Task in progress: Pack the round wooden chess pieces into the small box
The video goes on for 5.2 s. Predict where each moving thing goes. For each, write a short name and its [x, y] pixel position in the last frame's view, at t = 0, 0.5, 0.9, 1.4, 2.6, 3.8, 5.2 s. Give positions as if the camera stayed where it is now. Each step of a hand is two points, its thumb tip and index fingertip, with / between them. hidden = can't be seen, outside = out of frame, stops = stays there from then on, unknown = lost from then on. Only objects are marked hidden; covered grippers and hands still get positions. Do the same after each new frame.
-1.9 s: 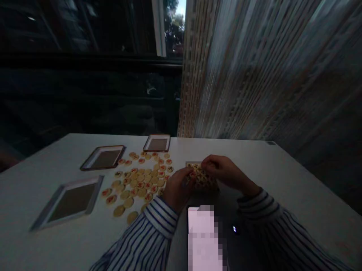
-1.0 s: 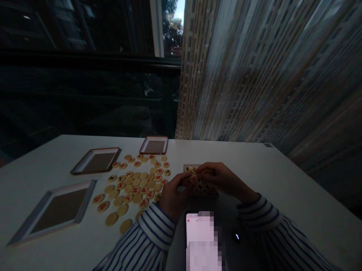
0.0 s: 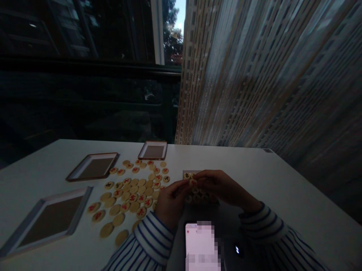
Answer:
left hand: [190, 187]/[192, 182] [190, 186]/[192, 180] [191, 186]/[193, 182] [192, 188]/[193, 184] [187, 185]/[188, 183] [188, 186]/[188, 184] [164, 192]/[163, 184]
right hand: [196, 185]/[192, 181] [197, 186]/[192, 183] [195, 188]/[191, 184] [196, 191]/[192, 186] [207, 197]/[205, 195] [209, 198]/[209, 200] [195, 184]/[191, 180]

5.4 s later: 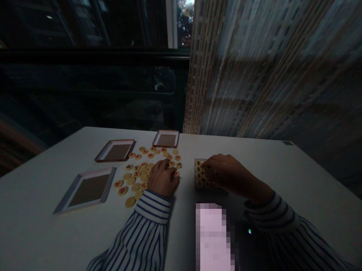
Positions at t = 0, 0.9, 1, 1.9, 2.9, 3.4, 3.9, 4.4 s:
round wooden chess piece with red character: [176, 174] [179, 166] [179, 166] [188, 168] [196, 172] [197, 170] [198, 171] [200, 173]
left hand: [177, 176]/[177, 170] [179, 169]/[179, 161] [180, 168]/[180, 160] [188, 171]/[188, 163] [198, 177]/[197, 168] [195, 173]/[198, 169] [196, 171]/[197, 168] [197, 174]/[198, 172]
right hand: [208, 172]/[204, 168] [208, 174]/[205, 171] [208, 174]/[206, 171] [206, 172]/[204, 169] [201, 171]/[196, 171] [202, 171]/[198, 171] [201, 174]/[196, 170] [200, 178]/[197, 172]

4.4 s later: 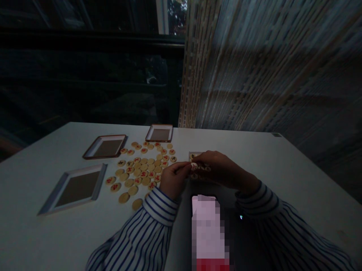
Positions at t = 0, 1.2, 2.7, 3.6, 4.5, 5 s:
left hand: [192, 167]/[193, 165] [187, 167]/[189, 167] [188, 168]/[189, 168] [186, 166]/[188, 165] [156, 172]/[160, 168] [156, 182]/[160, 173]
right hand: [194, 171]/[192, 165] [202, 175]/[202, 169] [204, 176]/[203, 173] [204, 174]/[204, 170] [188, 170]/[185, 169] [189, 170]/[186, 169]

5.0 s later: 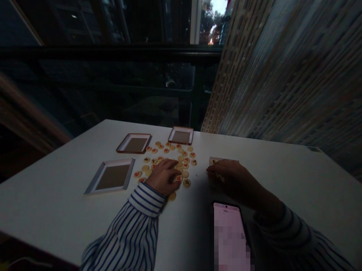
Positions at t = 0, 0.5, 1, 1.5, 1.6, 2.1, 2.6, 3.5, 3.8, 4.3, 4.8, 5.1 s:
round wooden chess piece with red character: [179, 178] [179, 179] [179, 176] [176, 166] [177, 165] [186, 165] [205, 164] [216, 168] [216, 170] [217, 171] [218, 169] [217, 168]
left hand: [178, 182]/[181, 174] [180, 181]/[181, 175] [180, 178]/[180, 173] [177, 168]/[176, 163] [178, 168]/[176, 162] [187, 169]/[186, 162] [207, 167]/[204, 160] [218, 171]/[216, 165] [218, 173]/[215, 166] [220, 174]/[216, 168] [218, 172]/[218, 168] [216, 169]/[215, 167]
right hand: [213, 176]/[209, 174] [213, 176]/[209, 174] [212, 176]/[209, 174] [214, 175]/[210, 173] [215, 175]/[211, 173] [224, 166]/[220, 163] [230, 163]/[224, 159] [227, 163]/[224, 162] [225, 165]/[222, 165] [221, 170]/[219, 169] [225, 167]/[218, 167] [221, 167]/[215, 168]

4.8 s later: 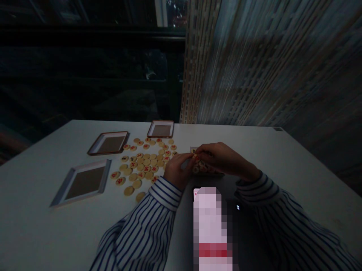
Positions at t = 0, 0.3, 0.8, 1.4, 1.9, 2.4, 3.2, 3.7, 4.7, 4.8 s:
left hand: [195, 160]/[195, 156] [193, 158]/[193, 156] [193, 157]/[191, 155] [192, 156]/[191, 152] [192, 157]/[191, 157] [187, 155]/[186, 154] [186, 156]/[186, 155] [187, 156]/[187, 156] [179, 151]/[178, 147] [176, 149]/[174, 145]
right hand: [201, 154]/[195, 156] [198, 155]/[192, 157] [199, 154]/[194, 154] [195, 158]/[191, 153] [195, 164]/[194, 158] [200, 169]/[198, 165] [197, 169]/[201, 171] [198, 170]/[201, 172] [200, 156]/[197, 156] [199, 156]/[198, 155]

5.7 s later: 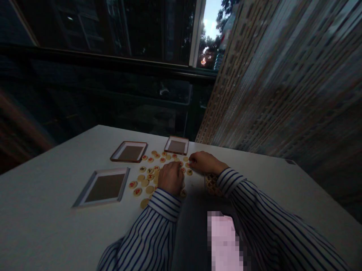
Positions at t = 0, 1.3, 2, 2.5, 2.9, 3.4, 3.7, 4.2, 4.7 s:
round wooden chess piece with red character: hidden [192, 161] [204, 163] [212, 171] [212, 177] [212, 181] [211, 178] stops
left hand: [180, 171]/[181, 164] [179, 170]/[181, 164] [183, 171]/[184, 164] [191, 173]/[193, 168] [202, 178]/[203, 175] [210, 181]/[207, 179] stops
right hand: [191, 164]/[190, 162] [192, 163]/[191, 159] [205, 167]/[201, 160] [212, 174]/[208, 167] [212, 180]/[208, 172] [210, 183]/[207, 176] [210, 182]/[207, 174] [210, 181]/[207, 175] [212, 175]/[206, 175]

